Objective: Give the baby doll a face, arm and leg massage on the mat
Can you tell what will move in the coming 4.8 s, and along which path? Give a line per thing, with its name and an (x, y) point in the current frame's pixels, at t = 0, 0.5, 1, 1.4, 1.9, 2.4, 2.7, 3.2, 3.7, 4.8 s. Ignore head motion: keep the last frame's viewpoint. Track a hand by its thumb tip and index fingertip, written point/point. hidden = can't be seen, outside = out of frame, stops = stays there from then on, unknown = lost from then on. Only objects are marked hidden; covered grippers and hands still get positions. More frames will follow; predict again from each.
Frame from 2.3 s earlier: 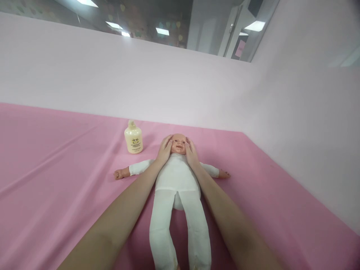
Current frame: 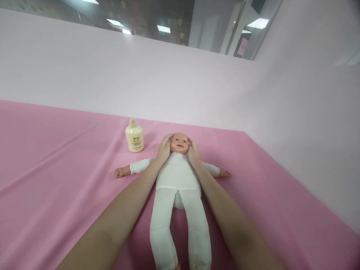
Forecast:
left hand: (169, 139)/(174, 135) (173, 140)/(173, 135) (178, 143)/(173, 135) (172, 140)/(173, 135) (170, 139)/(173, 135) (176, 142)/(174, 135) (176, 142)/(174, 135) (170, 139)/(173, 135) stops

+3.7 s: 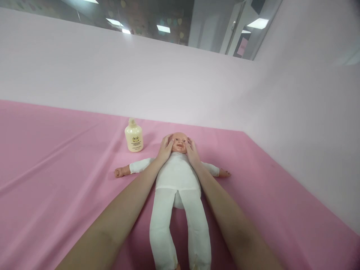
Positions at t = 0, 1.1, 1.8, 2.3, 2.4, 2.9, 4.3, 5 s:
left hand: (173, 140)/(173, 135) (172, 139)/(173, 135) (169, 139)/(173, 135) (178, 145)/(173, 135) (180, 146)/(173, 134) (172, 140)/(173, 134) (180, 148)/(173, 134) (170, 139)/(173, 135)

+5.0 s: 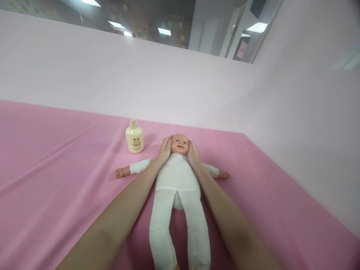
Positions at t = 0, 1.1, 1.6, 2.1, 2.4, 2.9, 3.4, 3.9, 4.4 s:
left hand: (170, 140)/(173, 136) (174, 142)/(173, 136) (170, 140)/(172, 136) (170, 144)/(171, 137) (171, 145)/(171, 137) (171, 146)/(171, 137) (171, 145)/(172, 137) (171, 150)/(172, 137) (171, 152)/(173, 136)

